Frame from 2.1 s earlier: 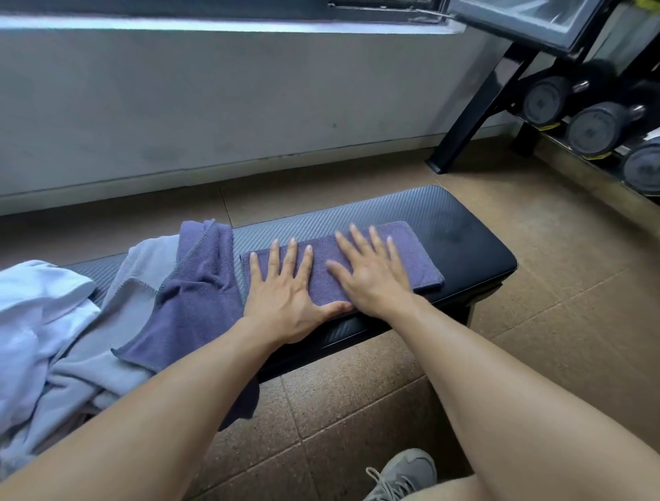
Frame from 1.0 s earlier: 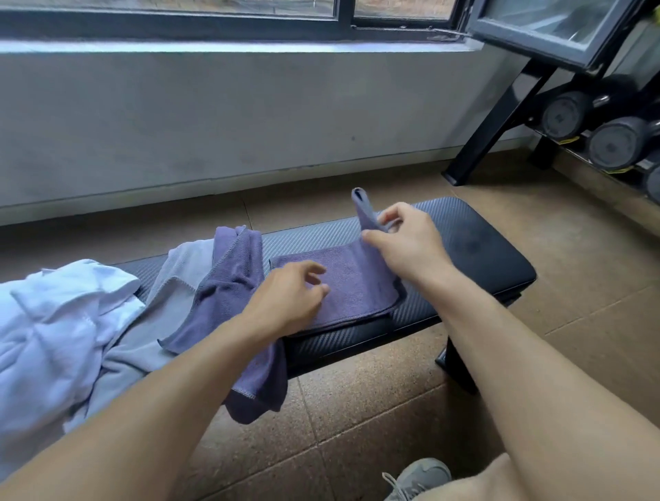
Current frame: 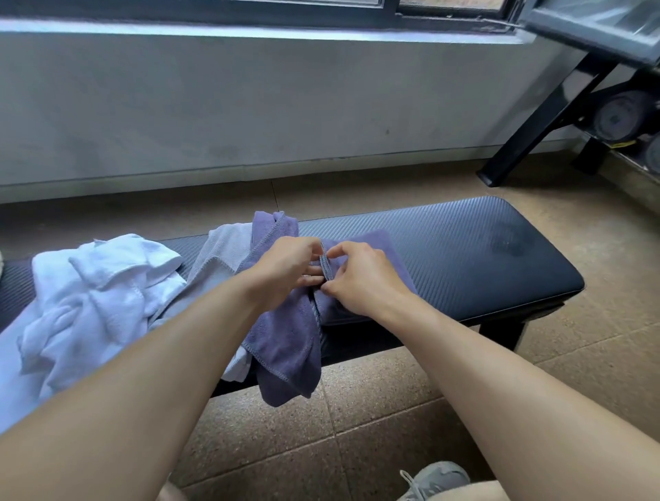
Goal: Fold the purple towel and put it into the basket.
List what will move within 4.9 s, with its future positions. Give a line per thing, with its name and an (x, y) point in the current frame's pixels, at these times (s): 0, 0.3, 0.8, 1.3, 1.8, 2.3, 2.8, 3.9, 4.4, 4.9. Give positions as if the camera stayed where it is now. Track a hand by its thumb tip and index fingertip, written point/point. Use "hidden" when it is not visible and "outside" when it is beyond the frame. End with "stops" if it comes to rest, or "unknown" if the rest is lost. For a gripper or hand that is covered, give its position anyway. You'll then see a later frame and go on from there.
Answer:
purple towel: (363, 277) (358, 276) (358, 276) (356, 279) (353, 279) (338, 284) (347, 280) (382, 269) (352, 280) (346, 282)
left hand: (319, 253)/(326, 255) (324, 266)/(310, 239) (320, 273)/(315, 237) (353, 281)/(337, 243) (353, 304)/(317, 237) (350, 312)/(311, 242) (354, 312)/(311, 242) (397, 317)/(376, 266) (332, 243)/(326, 218) (326, 246)/(317, 226)
right hand: (320, 286)/(326, 255) (374, 249)/(361, 238) (361, 255)/(357, 229) (356, 256)/(353, 230) (350, 247)/(352, 217) (330, 259)/(334, 227) (334, 259)/(339, 232) (396, 262)/(413, 256) (358, 292)/(364, 265) (344, 293)/(363, 262)

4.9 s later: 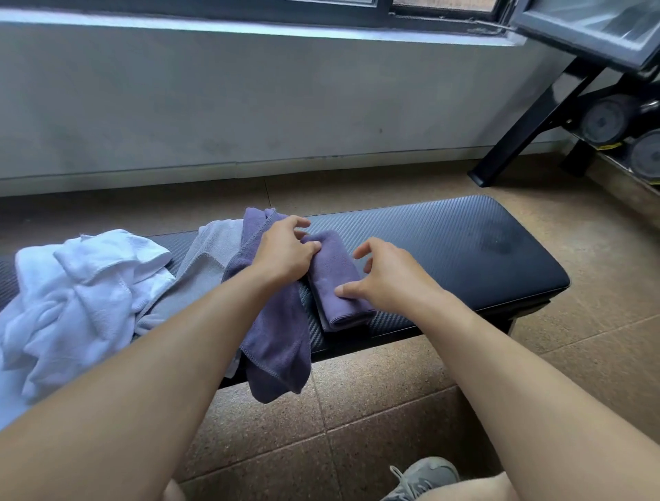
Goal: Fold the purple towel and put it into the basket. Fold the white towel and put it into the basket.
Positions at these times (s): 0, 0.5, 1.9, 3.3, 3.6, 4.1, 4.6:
purple towel: (336, 279) (358, 278) (276, 230) outside outside outside outside
left hand: (317, 242)/(308, 223) (327, 291)/(346, 242) (254, 232)/(239, 239) outside outside outside outside
right hand: (334, 289)/(353, 259) (381, 289)/(381, 267) (246, 232)/(245, 231) outside outside outside outside

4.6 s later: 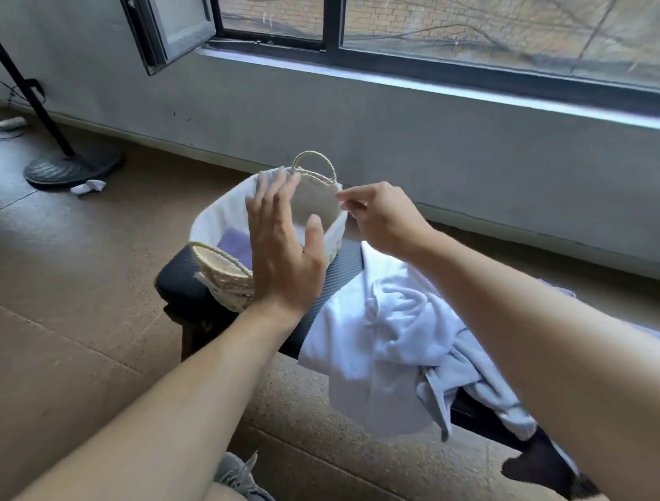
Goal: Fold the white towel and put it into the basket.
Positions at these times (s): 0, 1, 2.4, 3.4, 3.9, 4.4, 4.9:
white towel: (407, 308) (422, 292) (649, 381) outside outside outside outside
left hand: (309, 215)/(293, 177) (479, 330)/(492, 297) (659, 317)/outside (657, 315)/(659, 318) (550, 324)/(566, 337) (657, 312)/(590, 320) outside/(648, 345)
right hand: (349, 203)/(334, 199) (561, 364)/(541, 346) outside outside outside outside outside/(635, 339)

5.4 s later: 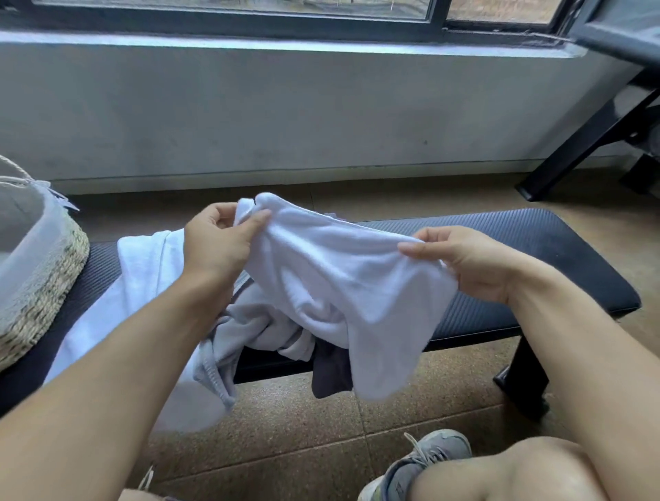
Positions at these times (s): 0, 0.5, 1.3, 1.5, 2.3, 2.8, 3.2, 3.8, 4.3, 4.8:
white towel: (351, 289) (346, 303) (348, 305) (348, 305) (354, 306) (311, 300) (301, 295) (318, 280) (316, 306) (317, 310)
left hand: (266, 208)/(252, 212) (310, 234)/(328, 248) (302, 244)/(317, 255) (308, 255)/(330, 263) (327, 264)/(330, 267) (233, 210)/(244, 221) (200, 198)/(208, 203) (226, 198)/(227, 203) (256, 238)/(239, 227) (240, 242)/(243, 234)
right hand: (401, 252)/(410, 254) (335, 263)/(326, 242) (320, 250)/(319, 257) (320, 248)/(324, 248) (324, 253)/(328, 247) (359, 276)/(376, 259) (388, 273)/(404, 267) (441, 215)/(453, 220) (422, 274)/(427, 276) (416, 264)/(437, 266)

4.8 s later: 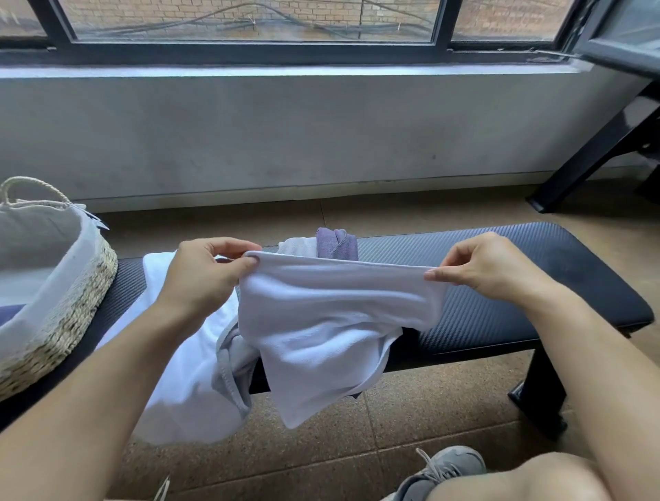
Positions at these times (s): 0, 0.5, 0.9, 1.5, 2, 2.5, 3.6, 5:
white towel: (328, 322) (330, 329) (405, 354) (359, 326) (339, 344) (343, 346) (347, 331) (373, 322)
left hand: (257, 259)/(260, 251) (276, 277)/(271, 272) (263, 319)/(274, 309) (281, 248)/(263, 246) (335, 272)/(326, 265) (332, 272)/(334, 258) (313, 258)/(311, 244) (287, 270)/(279, 275)
right hand: (423, 278)/(444, 280) (434, 290)/(441, 288) (509, 220)/(514, 223) (433, 239)/(449, 235) (346, 300)/(347, 290) (348, 281)/(357, 280) (389, 278)/(427, 269) (437, 279)/(447, 287)

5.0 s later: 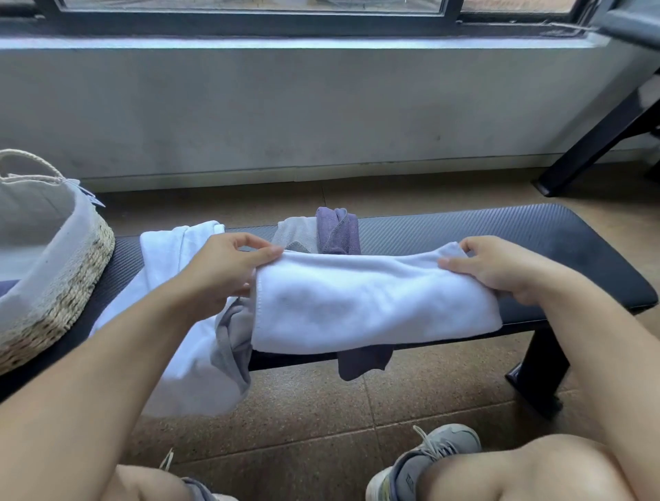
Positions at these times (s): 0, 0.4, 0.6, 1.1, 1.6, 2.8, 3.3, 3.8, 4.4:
white towel: (371, 302) (365, 306) (347, 311) (347, 316) (348, 315) (357, 317) (365, 311) (366, 309) (358, 296)
left hand: (284, 248)/(276, 253) (301, 252)/(293, 241) (317, 256)/(308, 243) (308, 254)/(305, 248) (301, 258)/(303, 244) (330, 281)/(317, 276) (303, 258)/(297, 270) (286, 283)/(270, 267) (272, 236)/(265, 246)
right hand: (437, 259)/(448, 267) (382, 248)/(384, 233) (312, 269)/(318, 256) (319, 270)/(332, 263) (310, 267)/(315, 252) (328, 264)/(327, 235) (414, 294)/(432, 281) (441, 284)/(460, 272) (423, 231)/(424, 259)

